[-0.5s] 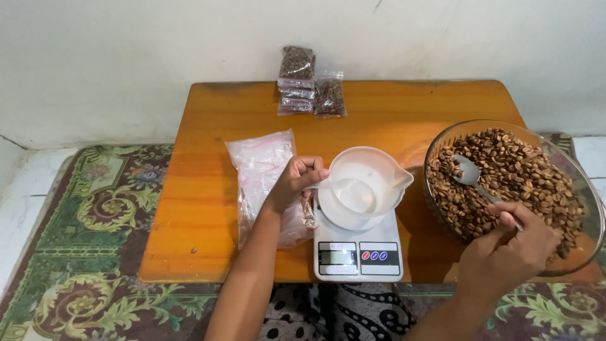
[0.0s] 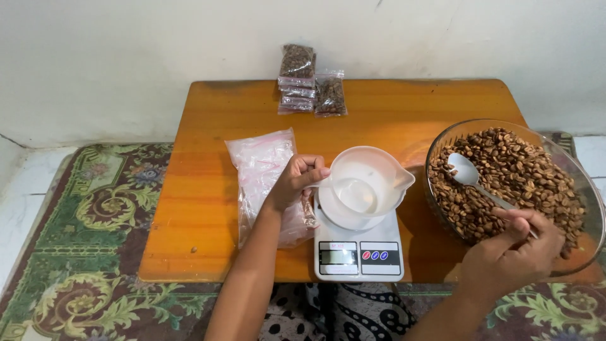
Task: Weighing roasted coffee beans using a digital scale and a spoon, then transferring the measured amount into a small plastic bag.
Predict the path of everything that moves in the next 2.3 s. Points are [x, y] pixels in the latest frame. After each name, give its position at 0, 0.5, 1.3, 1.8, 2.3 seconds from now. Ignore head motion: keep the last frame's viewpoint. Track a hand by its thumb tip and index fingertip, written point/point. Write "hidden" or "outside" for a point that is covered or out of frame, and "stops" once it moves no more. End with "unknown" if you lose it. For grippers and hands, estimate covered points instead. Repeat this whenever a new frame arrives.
metal spoon: [479, 188] [444, 185] [475, 192] [469, 195] [488, 190]
right hand: [532, 216]/[515, 214] [495, 228]/[481, 228] [524, 218]/[508, 218] [529, 236]/[515, 235] [519, 215]/[506, 213]

